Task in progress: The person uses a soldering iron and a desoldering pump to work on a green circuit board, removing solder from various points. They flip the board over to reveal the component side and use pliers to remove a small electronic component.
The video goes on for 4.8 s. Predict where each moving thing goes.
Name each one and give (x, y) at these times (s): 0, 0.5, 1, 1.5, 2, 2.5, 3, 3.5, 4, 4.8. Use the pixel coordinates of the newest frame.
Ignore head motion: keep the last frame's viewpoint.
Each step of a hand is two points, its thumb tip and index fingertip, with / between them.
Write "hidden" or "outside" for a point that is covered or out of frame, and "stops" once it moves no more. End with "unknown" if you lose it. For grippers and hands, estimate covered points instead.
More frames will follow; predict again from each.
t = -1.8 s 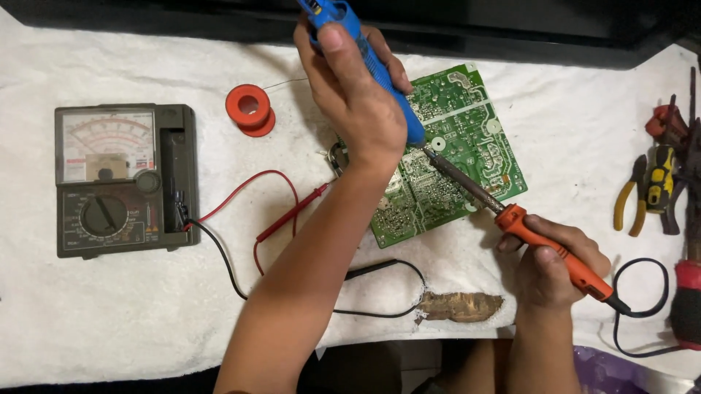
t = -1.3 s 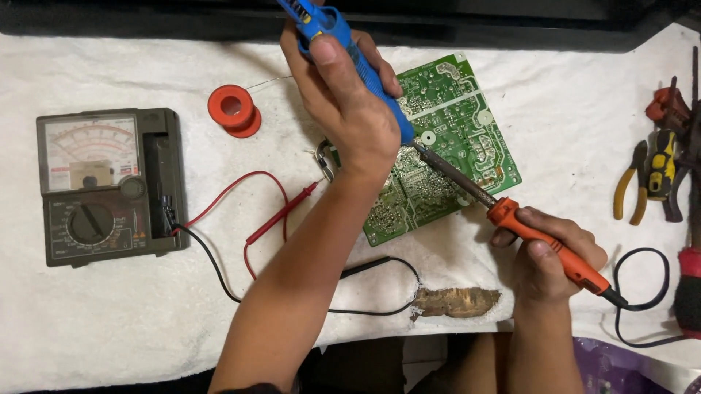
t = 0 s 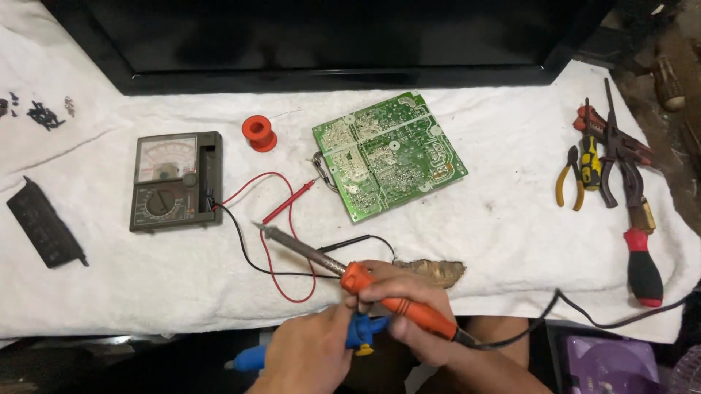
orange soldering iron: (359, 280) (461, 182) (465, 180) (460, 178) stops
blue desoldering pump: (348, 334) (339, 239) (308, 94) (337, 112) (333, 108) (328, 105) (322, 101) (322, 97) (318, 96) (312, 91)
left hand: (345, 344)/(352, 299) (353, 290)/(350, 238) (268, 82)/(294, 78) (302, 91)/(313, 89) (297, 86)/(311, 86) (290, 84)/(305, 85) (286, 83)/(304, 85) (286, 82)/(303, 82) (279, 79)/(299, 79) (282, 79)/(301, 72)
right hand: (397, 326)/(362, 297) (488, 207)/(473, 175) (496, 185)/(479, 179) (492, 182)/(475, 176) (485, 182)/(469, 174) (480, 184)/(465, 174) (480, 185)/(466, 176) stops

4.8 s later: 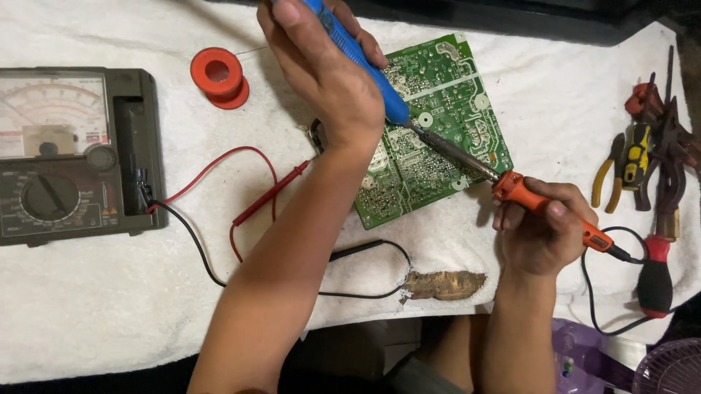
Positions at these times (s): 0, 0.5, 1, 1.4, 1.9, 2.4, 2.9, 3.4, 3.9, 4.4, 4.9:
orange soldering iron: (512, 188) (512, 189) (530, 191) (578, 178) (579, 297) (553, 253) (534, 187) (521, 184) stops
blue desoldering pump: (337, 36) (336, 33) (311, 26) (407, 32) (380, 329) (358, 312) (318, 39) (355, 56) (376, 68) (374, 70) (367, 56)
left hand: (282, 4)/outside (294, 12)/(321, 3) (231, 4)/outside (502, 29)/(448, 36) (387, 375)/(409, 329) (375, 359)/(385, 312) (262, 16)/(343, 7) (284, 7)/(307, 4) (311, 8)/(331, 19) (304, 7)/(329, 17) (306, 8)/(340, 14)
right hand: (553, 208)/(529, 188) (552, 208)/(530, 190) (579, 209)/(551, 192) (633, 215)/(598, 179) (669, 369)/(573, 304) (628, 303)/(556, 240) (590, 207)/(552, 187) (581, 205)/(544, 184) (572, 201)/(535, 180) stops

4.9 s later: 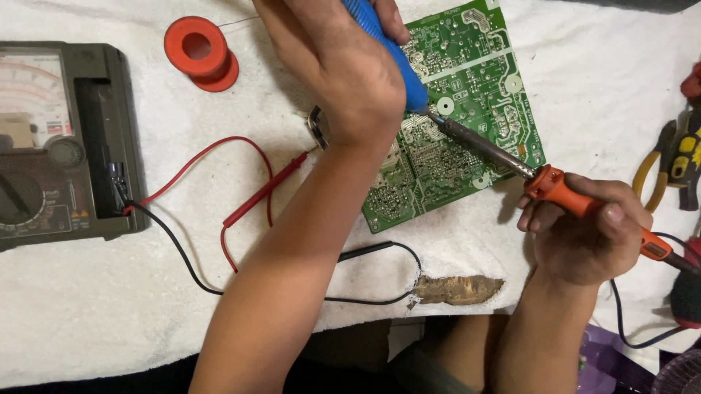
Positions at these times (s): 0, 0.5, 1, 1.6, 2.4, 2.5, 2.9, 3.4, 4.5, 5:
orange soldering iron: (549, 185) (549, 184) (550, 184) (637, 184) outside outside (658, 225) (597, 225) (577, 224) (574, 223)
blue desoldering pump: (375, 27) (418, 77) (402, 23) (470, 64) (667, 120) stops
green circuit board: (438, 118) (438, 118) (438, 118) (438, 118) (463, 101) (477, 107) (498, 109) (505, 103) (497, 102) (492, 102)
left hand: outside outside outside (510, 51)/outside (440, 12)/outside (464, 19)/(420, 1) (493, 31)/(453, 4) (493, 28)/(456, 3) (487, 23)/outside (486, 23)/outside
right hand: (607, 211)/(572, 185) (605, 209)/(573, 185) (613, 207)/(574, 184) (572, 256)/(617, 208) (692, 220)/outside outside outside/(695, 233) (682, 278)/(637, 237) (654, 284)/(620, 247) (652, 276)/(618, 243)

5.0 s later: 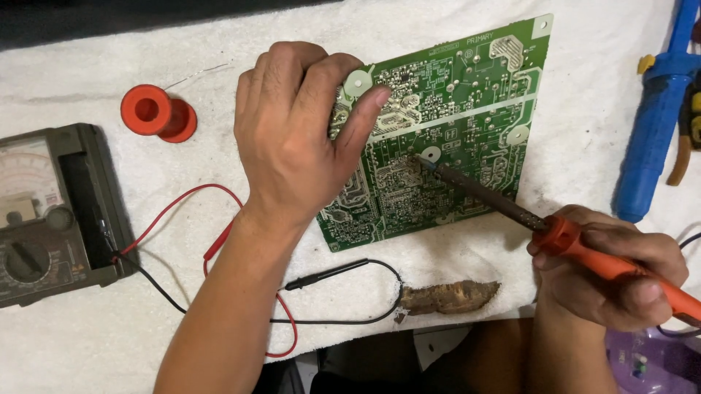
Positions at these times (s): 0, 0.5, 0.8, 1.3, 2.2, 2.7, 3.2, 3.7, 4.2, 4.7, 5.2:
orange soldering iron: (560, 236) (567, 235) (568, 234) (619, 185) outside outside outside outside outside (685, 380) outside
blue desoldering pump: (664, 90) (664, 90) (664, 90) (664, 90) outside (226, 381) (656, 135) outside outside (408, 256) outside
green circuit board: (428, 141) (423, 136) (416, 136) (407, 150) (401, 158) stops
left hand: (386, 82)/(349, 65) (376, 76)/(348, 62) (372, 70)/(348, 56) (339, 93)/(316, 104) outside/(485, 250) outside/(261, 374) unknown
right hand: (651, 292)/(612, 253) (665, 286)/(621, 253) (660, 290)/(631, 260) (615, 251)/(629, 212) (699, 291)/outside outside outside outside outside outside outside

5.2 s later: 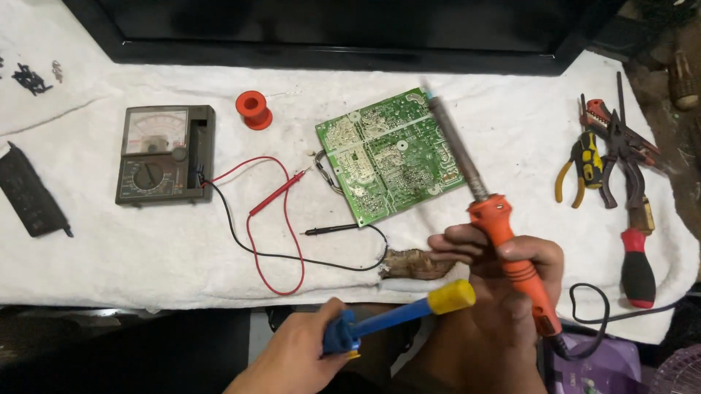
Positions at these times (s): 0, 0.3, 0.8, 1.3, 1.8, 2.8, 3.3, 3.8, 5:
orange soldering iron: (492, 214) (350, 291) (394, 236) (484, 181) (478, 189) (472, 192) stops
blue desoldering pump: (348, 331) (334, 344) (327, 313) (305, 67) (328, 77) (320, 76) (325, 76) (327, 69) (328, 65)
left hand: (351, 353)/(344, 325) (326, 355)/(323, 336) (325, 341)/(335, 308) (251, 28)/(304, 36) (302, 54)/(310, 47) (333, 66)/(325, 51) (338, 70)/(319, 44) (334, 65)/(324, 48) (335, 65)/(327, 50)
right hand: (519, 302)/(502, 256) (394, 371)/(370, 330) (434, 282)/(407, 236) (520, 202)/(501, 180) (509, 203)/(498, 193) (505, 202)/(491, 195) (490, 207)/(484, 198) (493, 199)/(484, 192) (496, 203)/(489, 190)

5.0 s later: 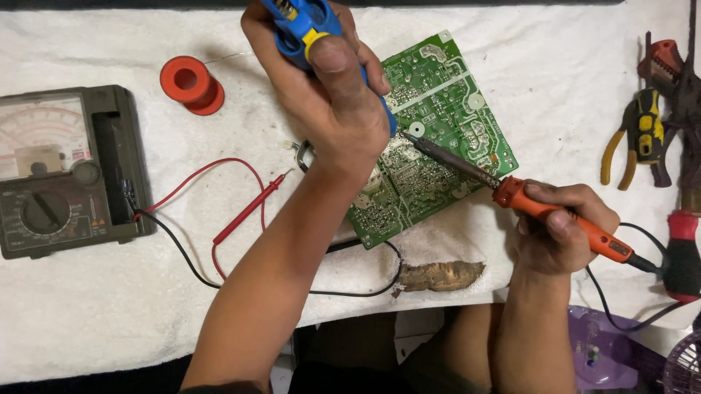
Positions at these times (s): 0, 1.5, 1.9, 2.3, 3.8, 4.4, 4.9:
blue desoldering pump: (309, 31) (306, 31) (304, 32) (302, 32) (289, 28) (302, 42) (298, 46)
left hand: (330, 44)/outside (327, 47)/outside (324, 49)/outside (328, 47)/outside (285, 42)/outside (308, 60)/(309, 12) (305, 58)/(307, 17)

